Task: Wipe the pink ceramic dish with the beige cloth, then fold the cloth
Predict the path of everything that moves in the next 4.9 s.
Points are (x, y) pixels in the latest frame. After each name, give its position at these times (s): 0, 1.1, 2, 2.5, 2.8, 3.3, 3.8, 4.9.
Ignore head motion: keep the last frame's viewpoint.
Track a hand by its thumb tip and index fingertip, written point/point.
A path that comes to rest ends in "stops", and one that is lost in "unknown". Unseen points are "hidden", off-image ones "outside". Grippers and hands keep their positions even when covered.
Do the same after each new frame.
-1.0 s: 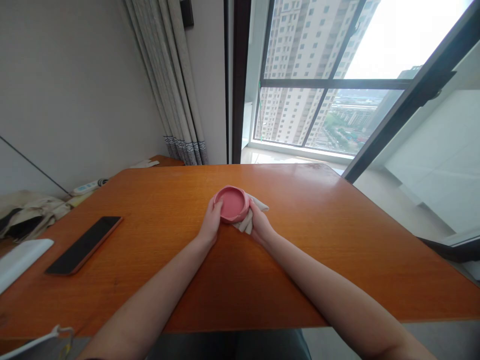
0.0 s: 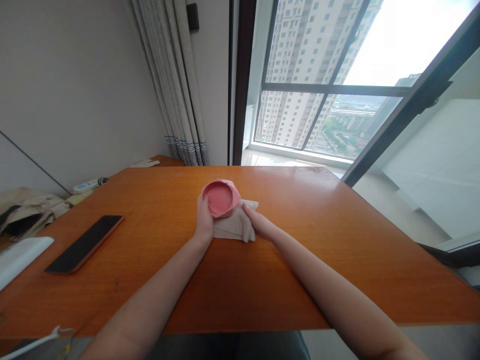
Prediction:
pink ceramic dish: (221, 198) hidden (316, 199) stops
beige cloth: (235, 224) (243, 227) (219, 231) (226, 216) (224, 213) (224, 213) (224, 212) (225, 216)
left hand: (207, 195)/(210, 192) (244, 225)/(241, 228) (197, 208)/(194, 210) (195, 213)/(193, 215) (193, 214)/(186, 218) (193, 218)/(187, 222) (191, 217)/(189, 215) (220, 214)/(222, 204)

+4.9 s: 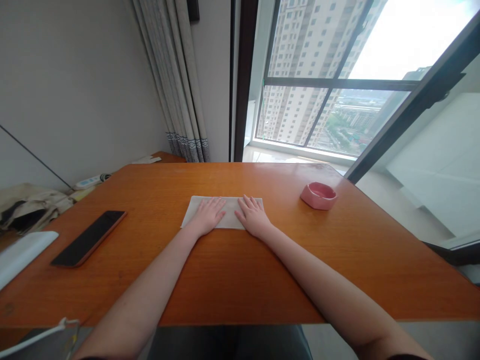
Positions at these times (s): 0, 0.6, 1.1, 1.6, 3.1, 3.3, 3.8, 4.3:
pink ceramic dish: (319, 196) (319, 196) (319, 196) (319, 196) (319, 196) (319, 196) (315, 193) (257, 188)
beige cloth: (227, 212) (219, 209) (232, 209) (248, 209) (352, 238) stops
left hand: (223, 210)/(224, 201) (193, 198)/(192, 195) (245, 222)/(247, 219) (228, 205)/(232, 195) (238, 229)/(244, 225) (238, 229)/(244, 224) (243, 228)/(245, 224) (241, 215)/(245, 198)
right hand: (238, 211)/(241, 199) (247, 216)/(246, 200) (250, 215)/(250, 197) (226, 201)/(230, 191) (237, 222)/(226, 214) (235, 223)/(225, 215) (308, 194)/(317, 191) (258, 203)/(259, 204)

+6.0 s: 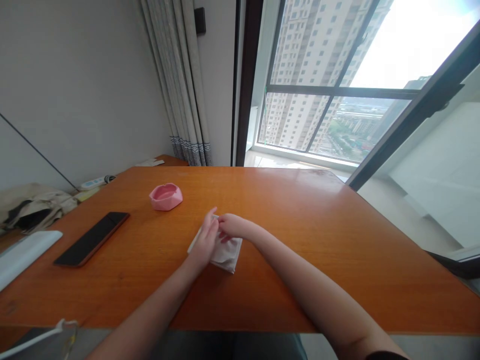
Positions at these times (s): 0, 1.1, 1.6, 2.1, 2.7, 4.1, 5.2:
pink ceramic dish: (166, 197) (166, 197) (166, 197) (172, 189) (247, 203) (242, 206) (240, 199)
beige cloth: (222, 250) (147, 239) (147, 239) (147, 239) (147, 239) (168, 232) (247, 206)
left hand: (215, 220)/(217, 206) (247, 209)/(249, 208) (229, 200)/(230, 194) (184, 196)/(179, 194) (248, 218)/(248, 217) (160, 220)/(154, 221) (236, 199)/(230, 189)
right hand: (221, 230)/(217, 235) (254, 207)/(253, 202) (253, 207)/(253, 202) (258, 199)/(254, 202) (267, 194)/(257, 197) (266, 192)/(261, 191) (240, 216)/(238, 214)

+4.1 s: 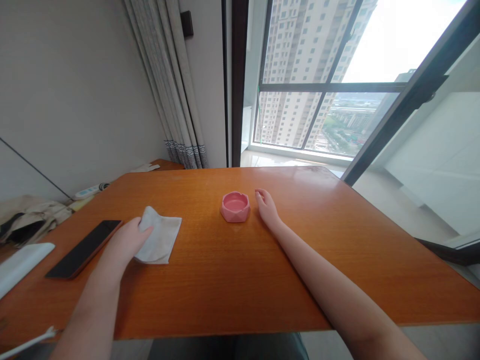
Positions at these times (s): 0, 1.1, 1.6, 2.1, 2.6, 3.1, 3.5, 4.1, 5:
pink ceramic dish: (235, 207) (234, 200) (232, 199) (230, 196) (229, 197) (224, 195) (230, 198) stops
beige cloth: (157, 238) (237, 207) (238, 206) (238, 209) (231, 214) (232, 210) (236, 215) (233, 215) (231, 214)
left hand: (153, 226)/(146, 228) (229, 200)/(224, 191) (225, 201)/(225, 188) (227, 198)/(224, 197) (224, 199)/(223, 191) (219, 196)/(216, 191) (228, 199)/(215, 188) (228, 199)/(216, 185) (222, 200)/(220, 185)
right hand: (258, 192)/(254, 191) (234, 217)/(232, 215) (234, 214)/(232, 216) (234, 213)/(231, 215) (233, 215)/(232, 217) (235, 217)/(228, 209) (233, 218)/(233, 219) (235, 215)/(234, 216) (235, 213)/(234, 213)

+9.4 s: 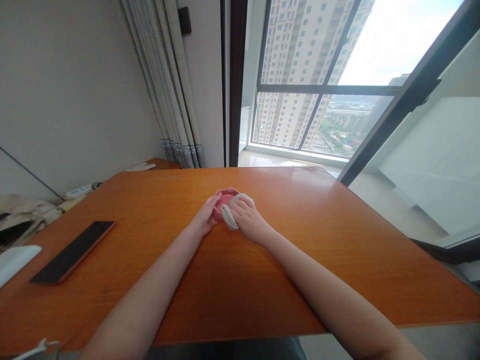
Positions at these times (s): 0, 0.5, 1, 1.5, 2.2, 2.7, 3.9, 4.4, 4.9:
pink ceramic dish: hidden hidden (226, 205) (241, 200) (239, 213) (237, 214) (230, 205) (235, 205) (228, 205)
beige cloth: (234, 211) (235, 211) (264, 189) (259, 196) (248, 191) (249, 195) (250, 199) (255, 199) (249, 200)
right hand: (232, 217)/(225, 215) (231, 216)/(225, 215) (255, 195)/(252, 184) (248, 196)/(249, 190) (248, 194)/(242, 194) (245, 197)/(240, 196) (245, 198)/(243, 192) (251, 197)/(245, 193) (240, 205)/(245, 193)

